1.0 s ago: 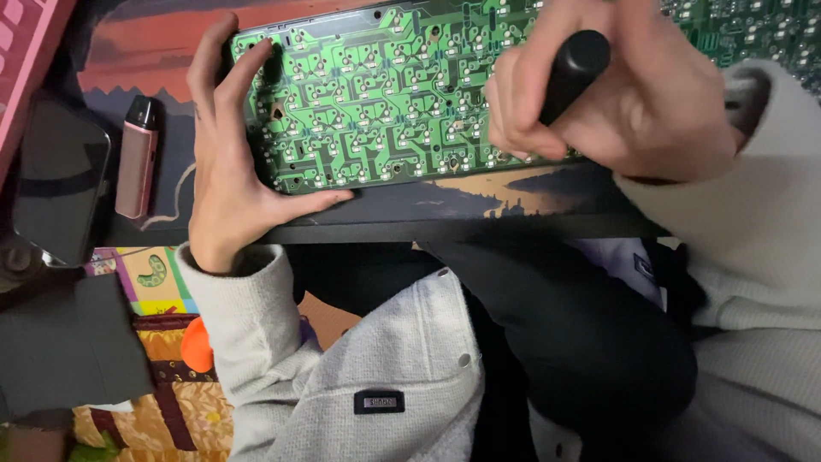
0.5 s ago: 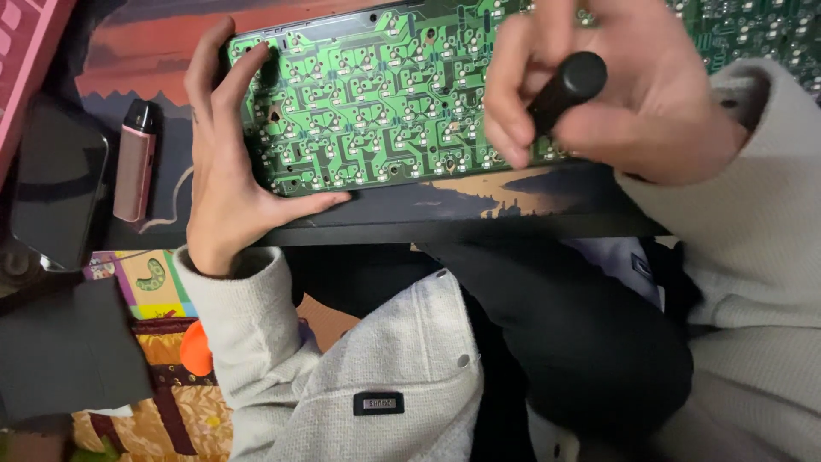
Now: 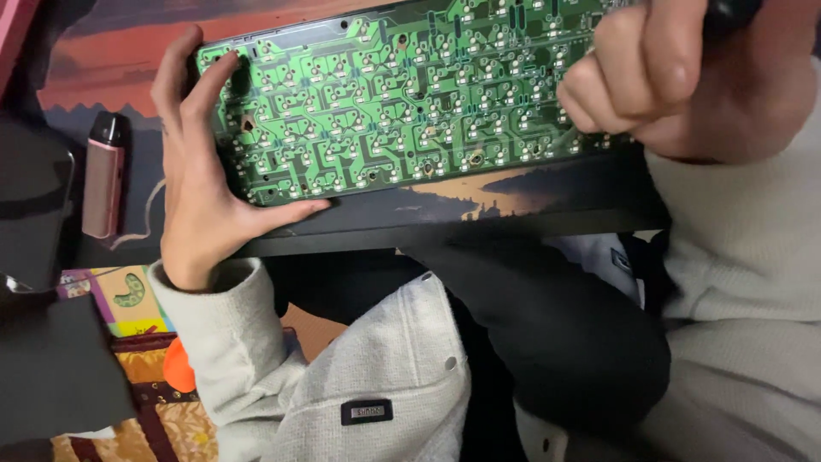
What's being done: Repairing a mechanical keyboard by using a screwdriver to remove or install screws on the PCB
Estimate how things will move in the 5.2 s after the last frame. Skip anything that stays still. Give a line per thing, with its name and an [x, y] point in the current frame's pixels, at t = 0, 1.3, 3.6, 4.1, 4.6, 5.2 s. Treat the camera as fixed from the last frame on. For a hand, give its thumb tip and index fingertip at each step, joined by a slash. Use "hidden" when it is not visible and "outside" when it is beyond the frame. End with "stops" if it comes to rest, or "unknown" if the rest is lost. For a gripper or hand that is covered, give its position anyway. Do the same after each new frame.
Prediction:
black-handled screwdriver: [723, 21] [675, 51] hidden hidden hidden [684, 55]
left hand: [339, 200]/[234, 59] [341, 200]/[232, 60] [366, 206]/[224, 94] [360, 212]/[223, 96] [329, 221]/[211, 90] [329, 205]/[215, 63]
right hand: outside/[671, 99] outside/[626, 119] unknown

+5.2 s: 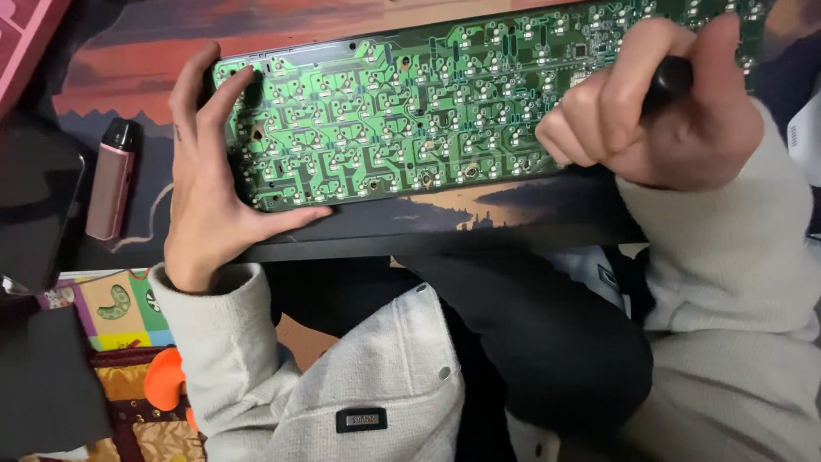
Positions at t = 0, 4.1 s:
black-handled screwdriver: [665, 86] [635, 122]
left hand: [338, 210]/[247, 72] [472, 165]/[482, 150]
right hand: [720, 37]/[625, 133] [714, 85]/[716, 129]

